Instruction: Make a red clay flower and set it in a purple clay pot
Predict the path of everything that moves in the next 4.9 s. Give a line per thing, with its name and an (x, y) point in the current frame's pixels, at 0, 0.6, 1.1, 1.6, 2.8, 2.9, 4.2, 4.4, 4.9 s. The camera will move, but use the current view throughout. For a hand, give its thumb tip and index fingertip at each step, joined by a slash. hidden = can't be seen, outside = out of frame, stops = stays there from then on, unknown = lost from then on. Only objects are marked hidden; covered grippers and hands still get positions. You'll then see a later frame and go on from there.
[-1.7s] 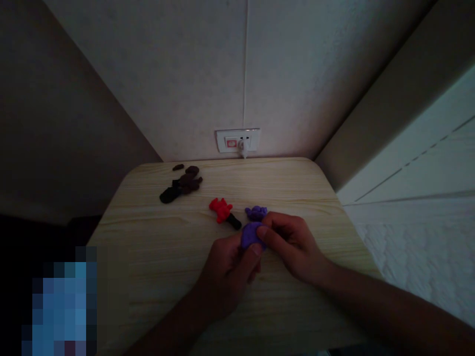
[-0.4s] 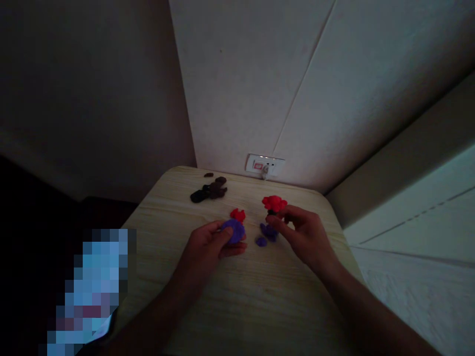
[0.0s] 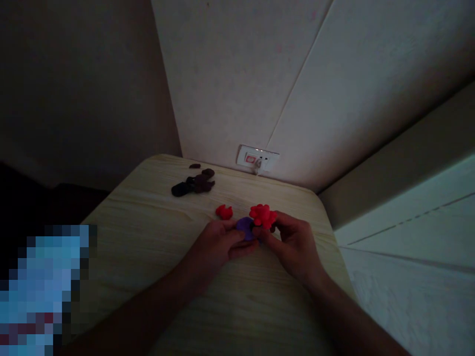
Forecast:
red clay flower with black stem: (263, 217) (256, 223) (258, 224) (258, 225) (256, 225) (256, 226) (258, 227) (259, 228) (258, 223)
left hand: (254, 231)/(259, 228) (250, 240)/(260, 231) (247, 241)/(260, 228) (243, 233)/(256, 227) (245, 228)/(253, 228) stops

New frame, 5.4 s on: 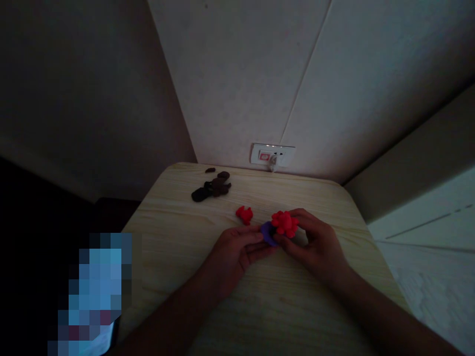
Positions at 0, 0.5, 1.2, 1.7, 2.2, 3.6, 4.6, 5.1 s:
flat purple clay disc: (269, 233) (270, 230) (275, 230) (275, 231) (278, 231) (279, 230) (324, 199) (330, 189)
red clay flower with black stem: (284, 224) (286, 220) (289, 218) (286, 220) (288, 221) (285, 217) (334, 188) (339, 179)
left hand: (266, 234)/(273, 230) (270, 230)/(275, 226) (276, 236)/(274, 227) (277, 235)/(276, 225) (273, 234)/(274, 228) (267, 223)/(272, 225) (252, 222)/(260, 220) (257, 224)/(258, 223)
right hand: (275, 235)/(274, 229) (276, 232)/(275, 225) (276, 233)/(276, 224) (278, 234)/(278, 227) (277, 235)/(278, 228) (272, 242)/(277, 223) (315, 206)/(321, 194) (325, 192)/(329, 187)

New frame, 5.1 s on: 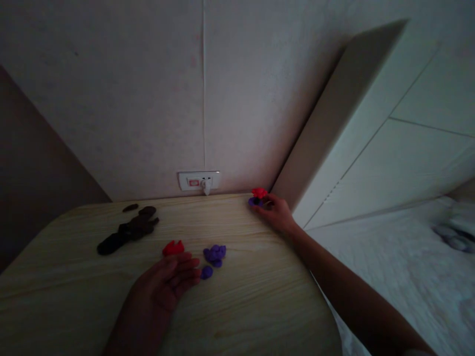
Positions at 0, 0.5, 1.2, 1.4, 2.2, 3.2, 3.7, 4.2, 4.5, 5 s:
flat black clay piece: (111, 243) (111, 243) (111, 243) (111, 243) (111, 243) (111, 243) (111, 243) (113, 244) (117, 250) (108, 256)
left hand: (181, 262)/(183, 260) (182, 261)/(182, 259) (182, 259)/(179, 263) (183, 262)/(179, 263) (185, 262)/(180, 261) (150, 276)/(156, 259) (109, 250)/(108, 230) (114, 249)/(121, 236) (106, 258)/(122, 243) (144, 225)/(133, 220)
right hand: (253, 206)/(257, 200) (257, 205)/(260, 199) (257, 207)/(259, 199) (257, 208)/(259, 198) (258, 208)/(260, 200) (204, 255)/(203, 245) (188, 255)/(188, 247) (211, 255)/(208, 249) (219, 249)/(216, 244) (219, 246)/(215, 243)

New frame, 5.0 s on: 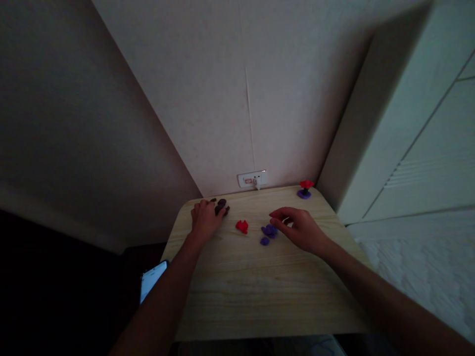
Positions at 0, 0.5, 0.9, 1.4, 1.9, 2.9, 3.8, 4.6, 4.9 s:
lumpy purple clay: (269, 231) (269, 231) (269, 231) (269, 231) (269, 229) (257, 219) (237, 218) (255, 226) (253, 224)
small purple clay piece: (265, 241) (265, 241) (265, 241) (265, 241) (265, 241) (265, 241) (264, 240) (263, 229) (254, 238)
brown clay lump: (221, 207) (230, 205) (260, 217) (243, 210) (230, 216) (226, 215) stops
left hand: (223, 209)/(216, 207) (232, 210)/(231, 202) (255, 221)/(258, 212) (244, 215)/(241, 204) (229, 219)/(226, 207) (260, 220)/(259, 216) (240, 211)/(240, 213) (251, 215)/(253, 219) (249, 216)/(254, 219)
right hand: (271, 219)/(269, 219) (271, 213)/(268, 208) (256, 220)/(253, 210) (268, 207)/(265, 202) (269, 234)/(265, 227) (259, 224)/(259, 222) (263, 244)/(262, 243) (261, 232)/(258, 227) (256, 241)/(249, 237)

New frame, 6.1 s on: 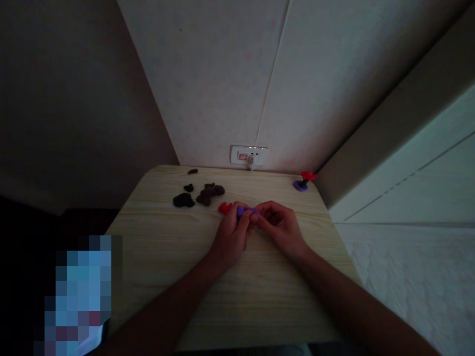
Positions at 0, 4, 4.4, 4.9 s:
lumpy purple clay: (246, 212) outside outside (279, 345)
left hand: (256, 209)/(251, 217) outside (256, 331)/outside (271, 304)/(277, 308)
right hand: (251, 217)/(253, 214) outside outside outside/(279, 343)

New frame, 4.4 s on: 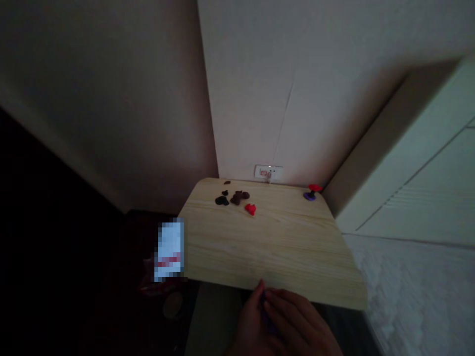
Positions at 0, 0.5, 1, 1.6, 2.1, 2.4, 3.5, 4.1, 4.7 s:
lumpy purple clay: (265, 306) (288, 287) (269, 272) (262, 244) (255, 244) (259, 244) (259, 245) (256, 251) (257, 243)
left hand: (273, 282)/(269, 294) (285, 272)/(288, 271) (263, 241)/(264, 265) (260, 225)/(262, 242) (267, 242)/(261, 248) (264, 241)/(259, 247) (267, 244)/(262, 245) (265, 241)/(263, 251) (270, 240)/(265, 243)
right hand: (274, 333)/(264, 306) (300, 294)/(287, 277) (275, 283)/(271, 262) (263, 252)/(259, 247) (265, 239)/(259, 249) (269, 237)/(263, 251) (266, 248)/(265, 245) (263, 250)/(264, 252) (268, 245)/(267, 241)

